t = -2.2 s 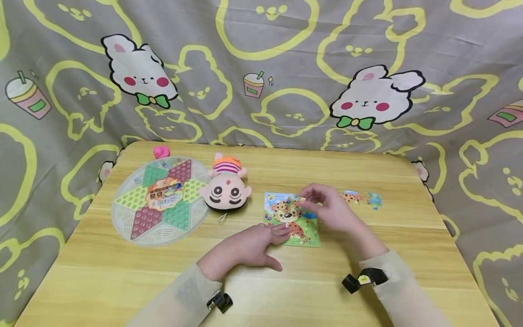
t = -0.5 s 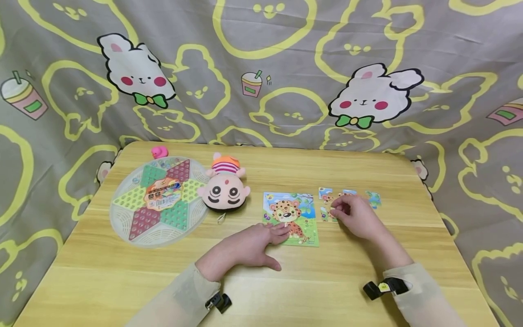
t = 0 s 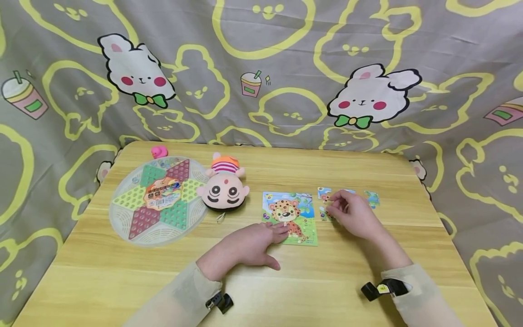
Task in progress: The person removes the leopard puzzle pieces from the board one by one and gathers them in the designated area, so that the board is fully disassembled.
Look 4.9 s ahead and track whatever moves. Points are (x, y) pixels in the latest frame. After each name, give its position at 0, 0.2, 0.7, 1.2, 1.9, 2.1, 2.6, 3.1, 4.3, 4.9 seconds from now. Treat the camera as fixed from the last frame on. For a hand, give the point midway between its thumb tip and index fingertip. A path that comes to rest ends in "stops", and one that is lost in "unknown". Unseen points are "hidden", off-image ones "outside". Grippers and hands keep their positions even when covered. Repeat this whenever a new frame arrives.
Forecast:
jigsaw piece with leopard face: (286, 213) (286, 213) (286, 213) (285, 213) (286, 213) (285, 212) (287, 212) (295, 205) (357, 214) (352, 215)
left hand: (286, 253) (288, 252) (298, 258) stops
right hand: (329, 207) (321, 207) (295, 216) (294, 217) (293, 217) (293, 216) (292, 213) (300, 205) (361, 211) (357, 213)

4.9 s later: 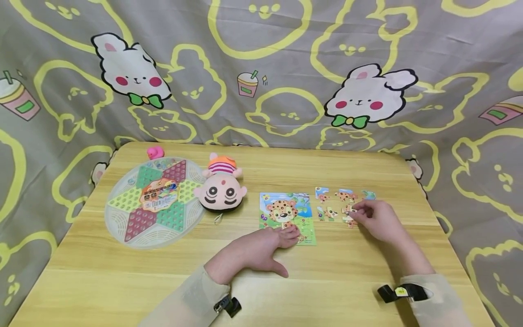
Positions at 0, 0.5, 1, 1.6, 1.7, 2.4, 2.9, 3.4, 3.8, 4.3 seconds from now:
jigsaw piece with blue pond: (304, 214) (304, 214) (304, 214) (304, 214) (304, 214) (304, 214) (304, 214) (303, 211) (309, 211) (333, 209)
left hand: (295, 258) (299, 259) (311, 260) (307, 262) stops
right hand: (354, 213) (351, 211) (310, 216) (306, 218) (306, 218) (305, 218) (305, 220) (303, 216) (313, 212) (337, 209)

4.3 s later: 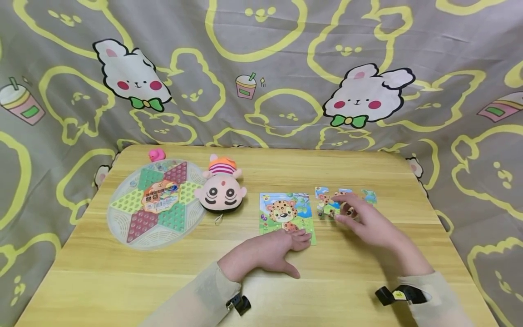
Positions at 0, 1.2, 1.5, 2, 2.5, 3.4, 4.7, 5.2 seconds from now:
jigsaw piece with blue pond: (332, 208) (373, 213) stops
right hand: (336, 209) (378, 215) (379, 219) (379, 218) (370, 216) (349, 213) (327, 213) (293, 221)

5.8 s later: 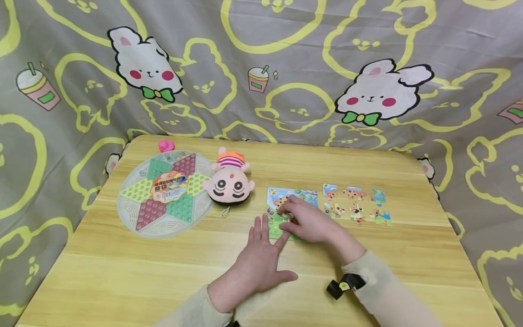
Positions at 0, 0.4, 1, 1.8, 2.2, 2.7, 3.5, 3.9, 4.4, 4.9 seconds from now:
green grass corner jigsaw piece: (277, 228) (277, 228) (278, 226) (283, 218) (313, 216) (339, 223) (338, 231) stops
right hand: (279, 221) (279, 221) (279, 222) (288, 211) (321, 208) (343, 217) (340, 226) stops

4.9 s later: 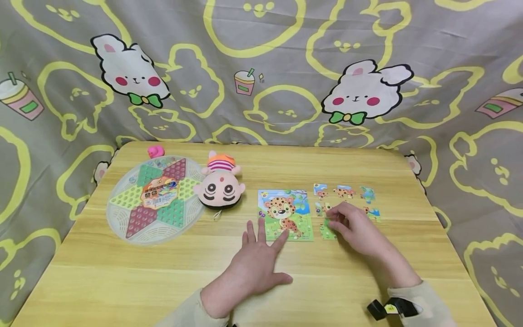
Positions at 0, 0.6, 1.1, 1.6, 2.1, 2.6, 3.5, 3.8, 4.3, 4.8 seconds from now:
jigsaw piece with leopard body: (289, 228) (289, 228) (289, 228) (289, 228) (285, 228) (285, 227) (288, 224) (295, 221) (318, 218) (350, 226)
left hand: (293, 255) (303, 254) stops
right hand: (329, 222) (320, 219) (305, 221) (289, 225) (285, 230) (287, 228) (291, 223) (299, 219) (324, 217) (355, 224)

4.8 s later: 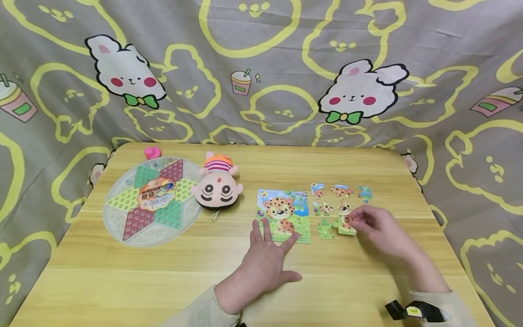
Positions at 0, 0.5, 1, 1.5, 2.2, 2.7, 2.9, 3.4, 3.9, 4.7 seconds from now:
green corner jigsaw piece with leopard tail: (303, 232) (303, 232) (303, 232) (303, 232) (303, 232) (303, 232) (301, 229) (300, 228) (301, 225) (344, 220)
right hand: (352, 224) (356, 230) (355, 228) (342, 226) (302, 227) (299, 226) (299, 227) (299, 227) (306, 219) (350, 216)

